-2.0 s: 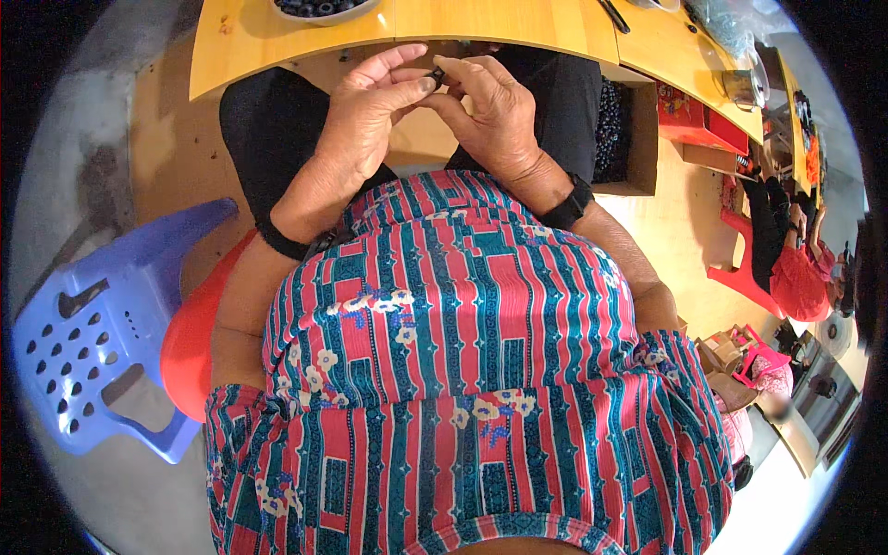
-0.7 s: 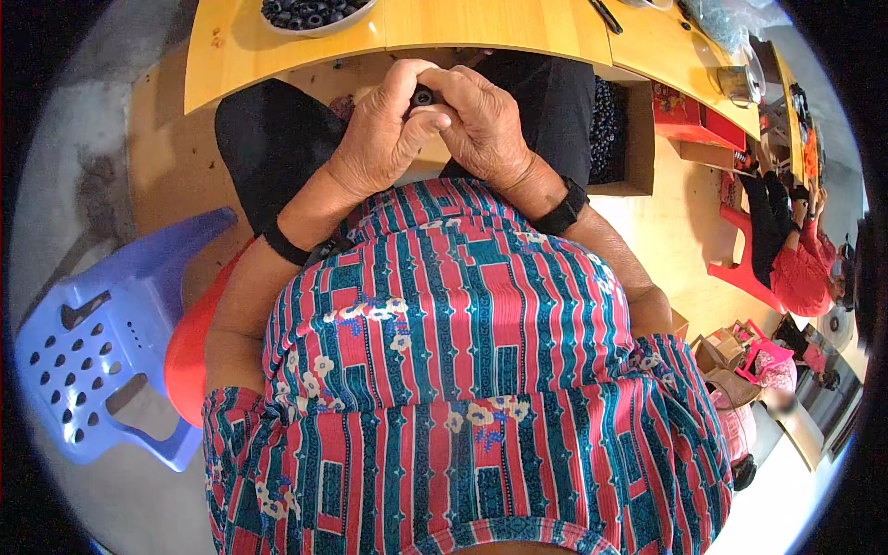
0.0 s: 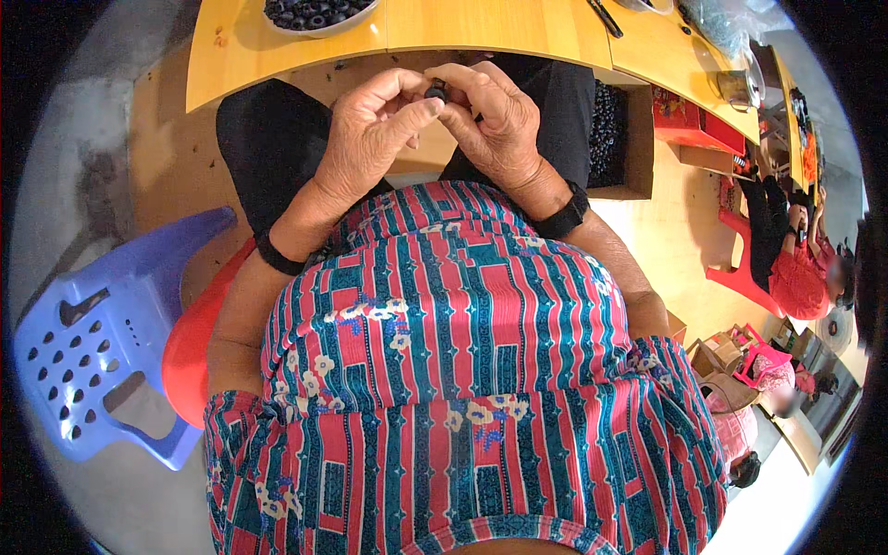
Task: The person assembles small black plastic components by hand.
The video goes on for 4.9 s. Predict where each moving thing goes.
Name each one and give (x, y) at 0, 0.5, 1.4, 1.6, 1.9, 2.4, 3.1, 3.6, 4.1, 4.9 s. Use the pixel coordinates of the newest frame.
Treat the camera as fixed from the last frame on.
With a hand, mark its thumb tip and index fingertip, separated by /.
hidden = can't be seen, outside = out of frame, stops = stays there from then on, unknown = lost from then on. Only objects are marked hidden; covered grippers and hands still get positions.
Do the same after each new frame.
left hand: (434, 106)/(434, 101) (430, 102)/(430, 105) (463, 120)/(446, 76) (462, 118)/(444, 76) (462, 115)/(446, 75) (432, 98)/(433, 96) (432, 104)/(427, 96) (427, 102)/(421, 92) (426, 102)/(418, 92) (430, 99)/(427, 90)
right hand: (434, 111)/(438, 75) (430, 109)/(431, 73) (434, 110)/(430, 77) (437, 108)/(432, 78) (437, 106)/(436, 72) (440, 107)/(440, 72) (451, 89)/(443, 80) stops

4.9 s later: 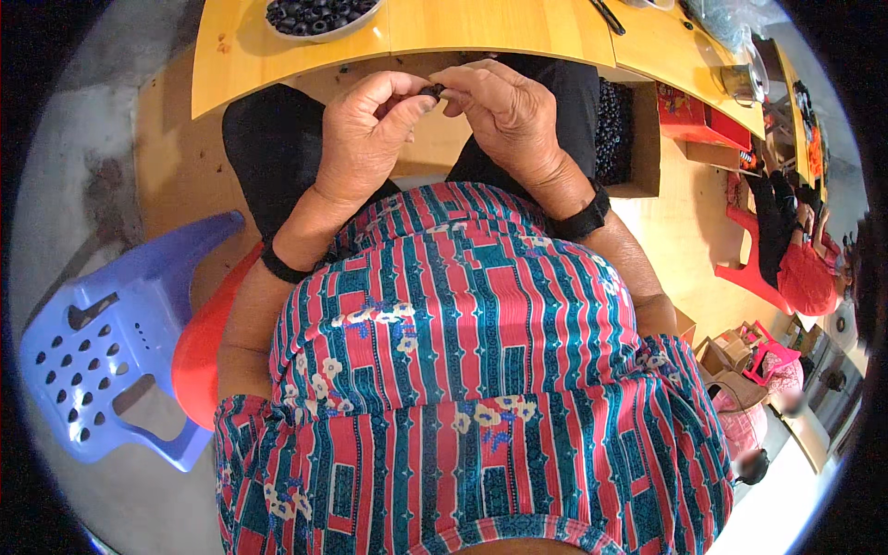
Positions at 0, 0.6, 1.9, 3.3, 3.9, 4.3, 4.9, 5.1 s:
left hand: (428, 102)/(426, 93) (428, 100)/(428, 96) (419, 91)/(426, 98) (467, 117)/(451, 78) (433, 92)/(439, 100) (425, 86)/(432, 102) (474, 126)/(455, 76) (475, 120)/(457, 75)
right hand: (451, 94)/(442, 80) (448, 88)/(438, 75) (427, 109)/(433, 75) (442, 110)/(439, 79) (440, 106)/(444, 72) (432, 112)/(436, 76) stops

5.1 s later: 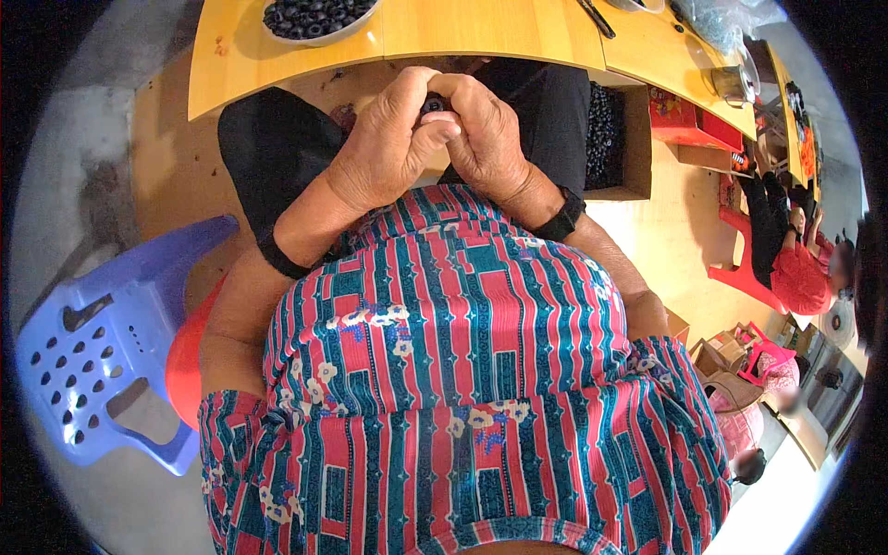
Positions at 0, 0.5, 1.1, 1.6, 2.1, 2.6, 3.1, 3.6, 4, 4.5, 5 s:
small black plastic ring component: (433, 105) (453, 75) hidden hidden hidden hidden hidden hidden hidden hidden hidden
small black plastic ring component: hidden hidden hidden hidden hidden hidden outside (373, 71) (377, 87) (390, 110) (387, 86)
left hand: (464, 126)/(447, 82) (431, 102)/(427, 68) (353, 152)/(361, 139) (362, 152)/(369, 142) (365, 153)/(373, 144) (368, 156)/(378, 143) (362, 139)/(374, 129) (348, 67)/(375, 67) (359, 87)/(379, 87) (379, 110)/(392, 108) (374, 91)/(390, 79)
right hand: (427, 121)/(430, 88) (445, 92)/(446, 65) outside outside outside outside outside (384, 78)/(377, 59) (429, 48)/(424, 28) (458, 5)/(466, 3) (467, 20)/(458, 5)

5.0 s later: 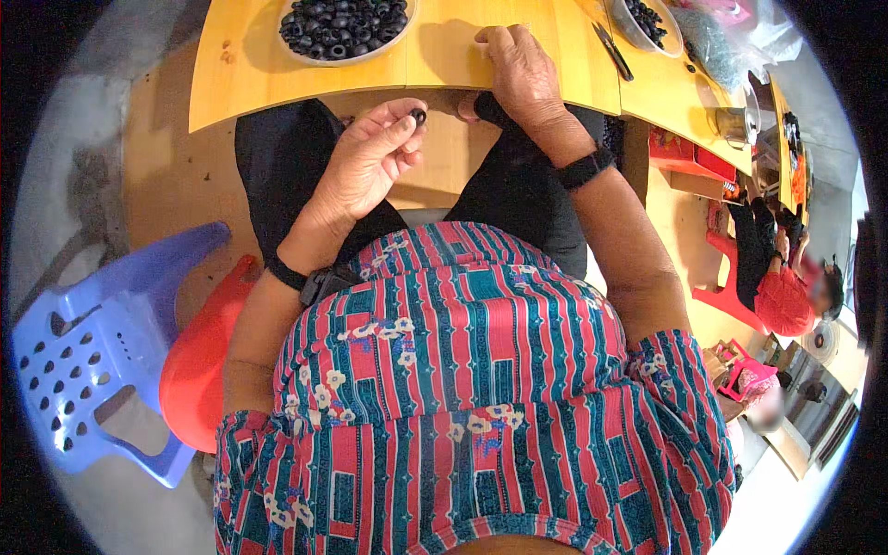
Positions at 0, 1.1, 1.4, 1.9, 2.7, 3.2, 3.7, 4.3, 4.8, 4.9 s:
small black plastic insert: hidden hidden hidden hidden hidden hidden (443, 96) (429, 126) stops
left hand: (405, 120)/(420, 109) (412, 111)/(424, 97) (401, 104)/(414, 91) (398, 114)/(408, 108) (408, 123)/(422, 108) (416, 127)/(430, 113) (395, 116)/(408, 97) stops
right hand: (494, 54)/(486, 38) (433, 93)/(425, 80) (439, 89)/(431, 89) (430, 101)/(425, 95) (404, 18)/(401, 1) (407, 15)/(404, 1) (449, 99)/(444, 97) (436, 133)/(435, 133) stops

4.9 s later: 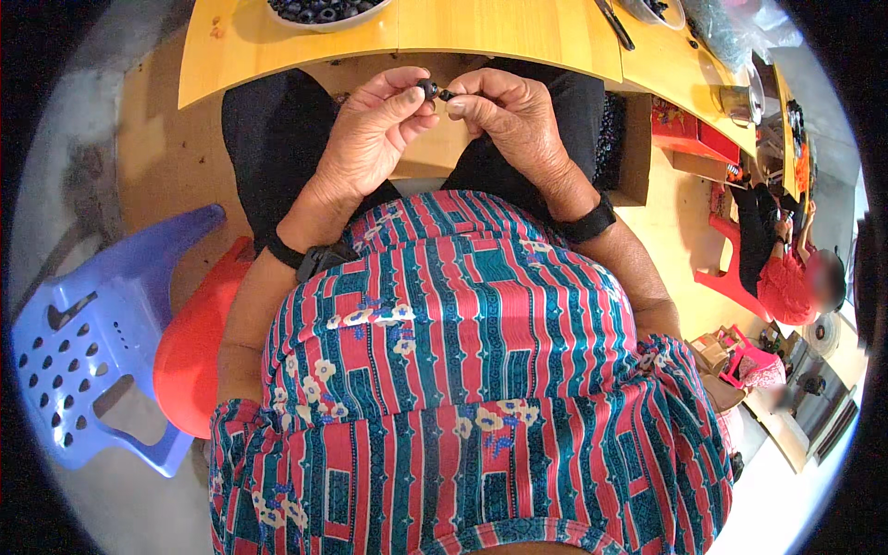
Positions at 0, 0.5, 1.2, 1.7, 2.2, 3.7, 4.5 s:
left hand: (408, 94)/(422, 75) (412, 96)/(425, 79) (420, 100)/(428, 85) (430, 107)/(435, 95) (416, 97)/(423, 83) stops
right hand: (452, 102)/(451, 102) (449, 105)/(451, 104) (450, 106)/(453, 104) (453, 112)/(458, 105) (445, 98)/(444, 95) (444, 94)/(444, 90) (443, 96)/(438, 84)

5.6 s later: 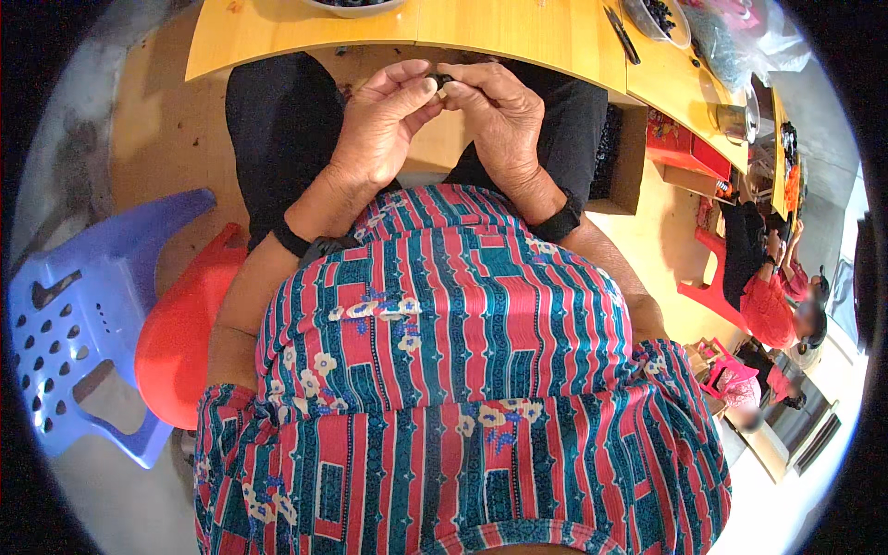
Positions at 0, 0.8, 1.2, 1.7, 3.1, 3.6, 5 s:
small black plastic ring component: (440, 82) (435, 87) (440, 82) (442, 80) (449, 60) (447, 67) (446, 50)
left hand: (422, 85)/(424, 67) (419, 88)/(433, 66) (423, 86)/(433, 64) (423, 81)/(436, 62) (448, 72)/(448, 28) (442, 70)/(444, 30) (438, 49)/(435, 19)
right hand: (449, 89)/(446, 75) (447, 88)/(439, 80) (446, 93)/(446, 72) (442, 95)/(446, 65) (463, 58)/(454, 51) (461, 61)/(450, 59) (439, 68)/(451, 34)

